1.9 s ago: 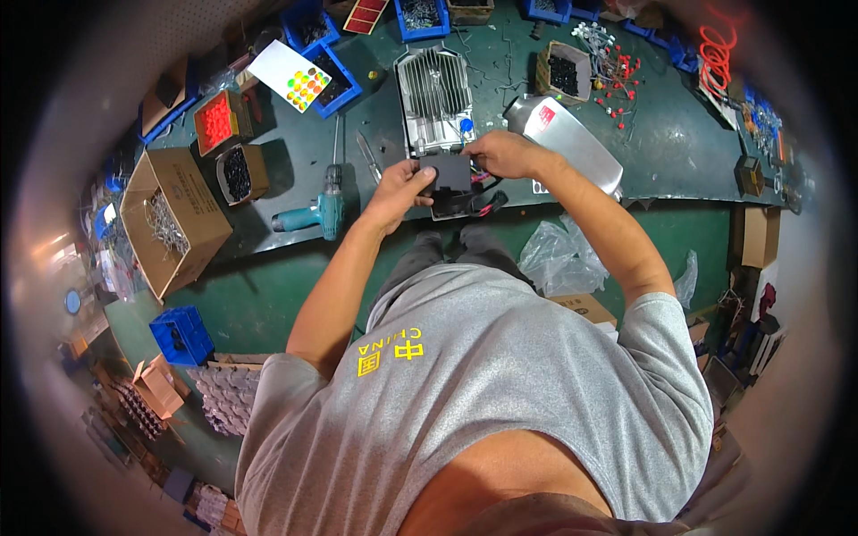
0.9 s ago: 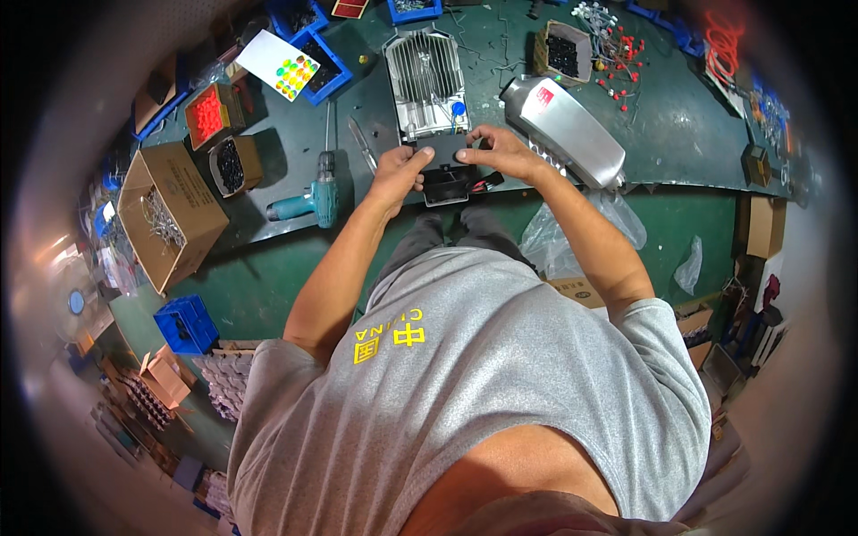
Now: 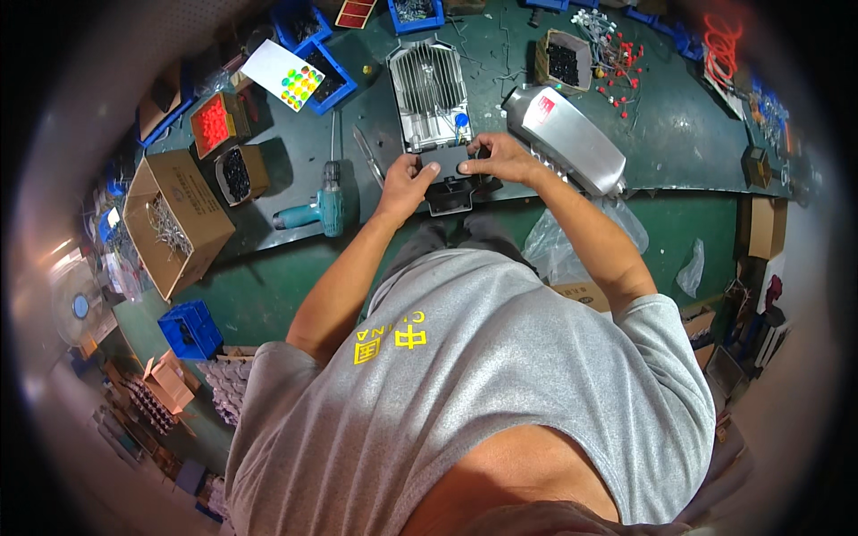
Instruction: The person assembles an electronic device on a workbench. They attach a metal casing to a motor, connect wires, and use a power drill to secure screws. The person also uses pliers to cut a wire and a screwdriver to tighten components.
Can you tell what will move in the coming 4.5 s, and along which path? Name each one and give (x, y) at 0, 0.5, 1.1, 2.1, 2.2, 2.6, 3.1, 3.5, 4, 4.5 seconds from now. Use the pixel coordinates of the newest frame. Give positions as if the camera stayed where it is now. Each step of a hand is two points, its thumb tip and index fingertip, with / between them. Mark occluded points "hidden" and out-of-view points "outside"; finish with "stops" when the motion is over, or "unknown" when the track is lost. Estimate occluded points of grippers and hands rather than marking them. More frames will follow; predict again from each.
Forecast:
left hand: (437, 165)/(428, 166) (439, 160)/(424, 174) (433, 161)/(416, 178) (436, 165)/(424, 172) (437, 166)/(422, 175) (440, 164)/(426, 173) (441, 165)/(426, 174) (444, 163)/(427, 171) (417, 192)/(404, 193) (396, 156)/(390, 149)
right hand: (462, 170)/(469, 155) (493, 179)/(487, 158) (490, 162)/(484, 168) (467, 161)/(477, 165) (468, 160)/(477, 164) (471, 160)/(480, 164) (473, 162)/(475, 163) (498, 88)/(498, 83) outside (441, 4)/outside

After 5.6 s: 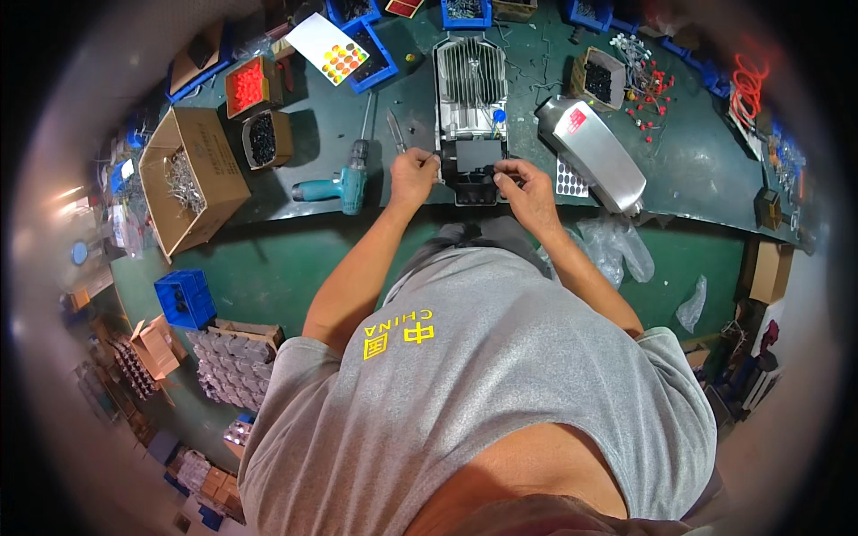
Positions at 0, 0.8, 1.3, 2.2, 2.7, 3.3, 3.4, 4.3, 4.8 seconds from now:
teal cordless drill: (345, 186) (345, 186) (345, 186) (345, 186) (345, 186) (354, 187) (355, 187) (360, 228) (387, 210)
left hand: (436, 158)/(434, 162) (431, 158)/(422, 160) (427, 161)/(423, 162) (477, 161)/(477, 152) (437, 164)/(436, 156) (335, 193)/(342, 169) (337, 192)/(344, 169) (386, 246)/(377, 225) (413, 229)/(400, 209)
right hand: (499, 177)/(497, 169) (521, 160)/(517, 153) (516, 167)/(513, 164) (508, 200)/(508, 188) (497, 200)/(516, 169) (516, 150)/(517, 145) (507, 147)/(507, 143) (476, 154)/(516, 126) (473, 155)/(509, 127)

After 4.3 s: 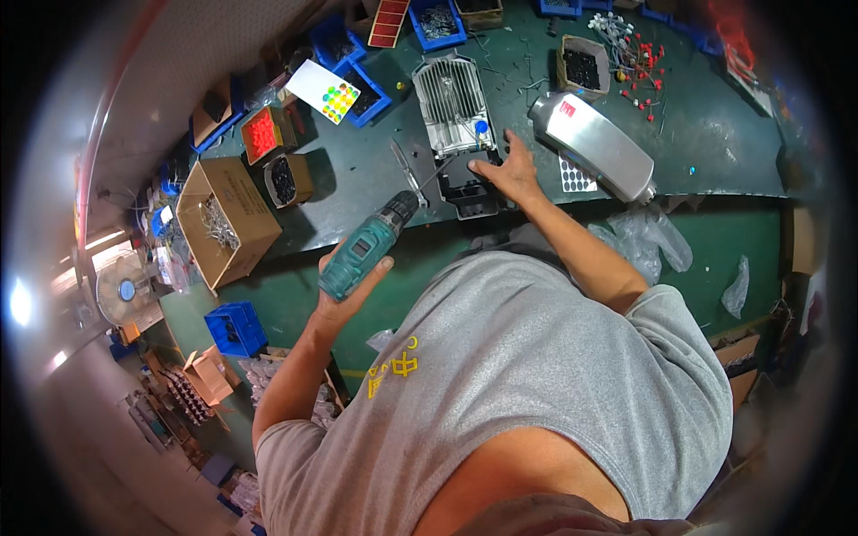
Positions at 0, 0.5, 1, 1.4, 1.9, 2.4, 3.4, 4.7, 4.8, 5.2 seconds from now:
teal cordless drill: (362, 251) (374, 233) (399, 145) (399, 149) (411, 150) (375, 158) (362, 206) stops
left hand: (388, 264)/(379, 246) (403, 246)/(391, 230) (420, 176)/(404, 154) (415, 179)/(405, 152) (438, 179)/(422, 157) (390, 183)/(371, 161) (277, 132)/(275, 130) (433, 126)/(435, 124) (440, 122)/(442, 120) (449, 111)/(456, 108)
right hand: (473, 166)/(510, 132) (470, 168)/(504, 134) (468, 170)/(498, 137) (467, 170)/(498, 135) (467, 172)/(497, 134) (473, 169)/(504, 130) (511, 171)/(539, 141) (440, 134)/(434, 120) (448, 129)/(443, 117) (454, 117)/(457, 111)

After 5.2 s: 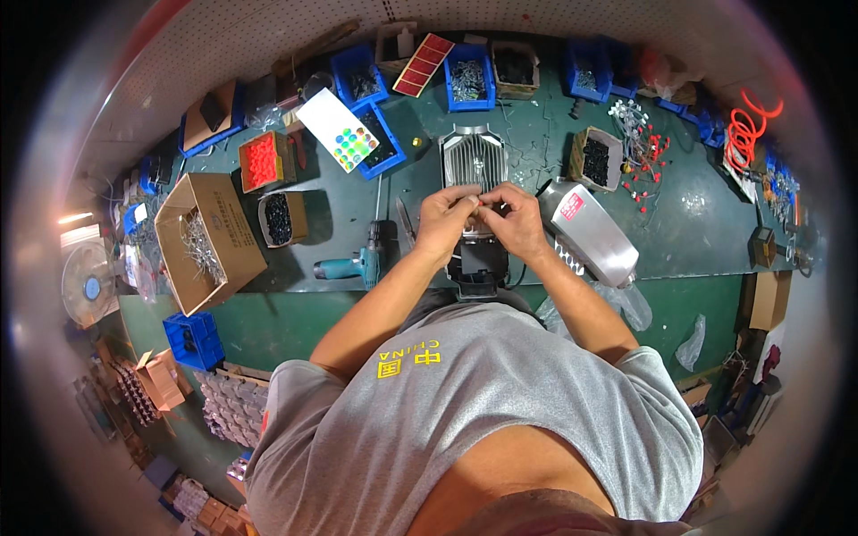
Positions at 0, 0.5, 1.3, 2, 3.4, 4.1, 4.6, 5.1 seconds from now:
left hand: (474, 197)/(479, 193) (451, 175)/(456, 178) (445, 155)/(444, 159) (375, 162)/(371, 160) (322, 158)/(322, 154) (483, 218)/(485, 207) (507, 211)/(503, 212) (502, 174)/(504, 165)
right hand: (479, 207)/(483, 200) (458, 180)/(463, 182) (452, 174)/(452, 160) (469, 164)/(470, 149) (468, 164)/(469, 155) (489, 208)/(487, 201) (516, 205)/(513, 201) (510, 160)/(511, 154)

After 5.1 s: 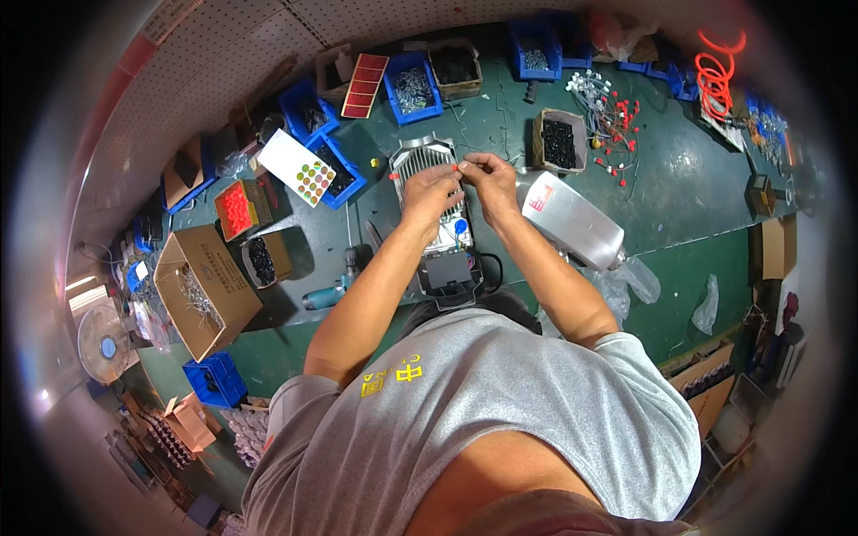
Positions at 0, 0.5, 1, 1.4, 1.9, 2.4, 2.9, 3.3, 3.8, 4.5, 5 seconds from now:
silver metal casing with red label: (572, 221) (572, 221) (572, 221) (569, 219) (569, 223) (484, 223) (428, 219) (430, 214) (428, 211) (428, 216) (445, 216)
left hand: (455, 181)/(457, 171) (440, 182)/(439, 168) (460, 234)/(466, 215) (527, 189)/(503, 166) (535, 186)/(512, 176) (451, 109)/(444, 95) (417, 106)/(415, 98) (419, 113)/(415, 105) (423, 109)/(419, 107) (432, 120)/(434, 132) (407, 134)/(403, 117)
right hand: (462, 164)/(463, 158) (455, 161)/(457, 159) (465, 163)/(469, 158) (612, 228)/(624, 230) (620, 251)/(620, 252) (525, 312)/(540, 298) (451, 307)/(466, 296) (452, 298)/(468, 291) (452, 297)/(461, 292) (453, 299)/(451, 305) (471, 303)/(467, 303)

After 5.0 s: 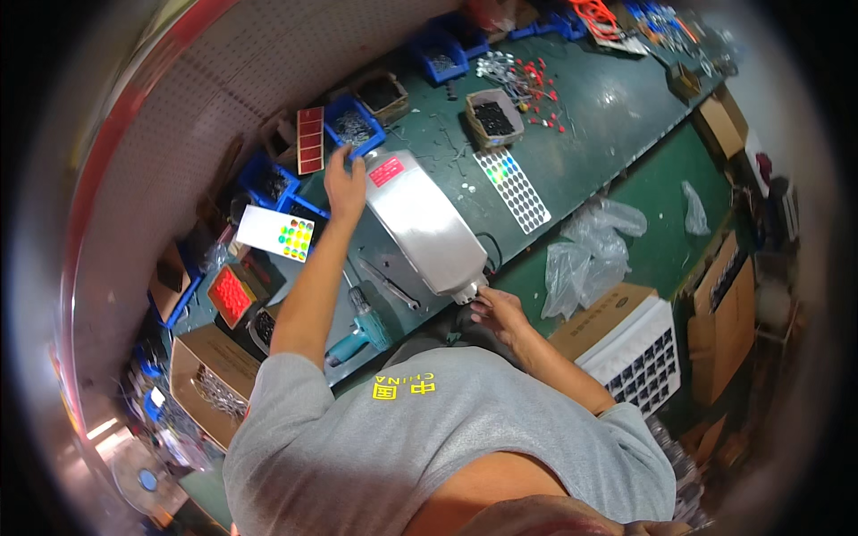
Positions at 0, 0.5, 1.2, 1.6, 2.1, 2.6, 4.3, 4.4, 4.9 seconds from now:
teal cordless drill: (365, 331) (369, 330) (372, 315) (370, 321) (366, 328) (367, 322) (358, 246) (352, 241) (314, 166)
white sheet with round holographic stickers: (276, 233) (276, 233) (276, 234) (275, 274) (275, 274) (275, 274) (275, 274) (275, 274) hidden
left hand: (360, 163)/(351, 152) (374, 338)/(355, 313) (369, 340)/(357, 311) (370, 336)/(357, 309) (369, 330)/(358, 308) (370, 328)/(361, 304) (386, 259)/(376, 253) (380, 255)/(367, 249) (340, 188)/(325, 188)
right hand: (482, 288)/(479, 292) (479, 169)/(477, 165) (308, 230)/(304, 208) (313, 261)/(310, 256) (280, 333)/(273, 334) (261, 331)/(260, 329) (435, 147)/(433, 151) (434, 147)/(430, 151) (411, 153)/(410, 161)

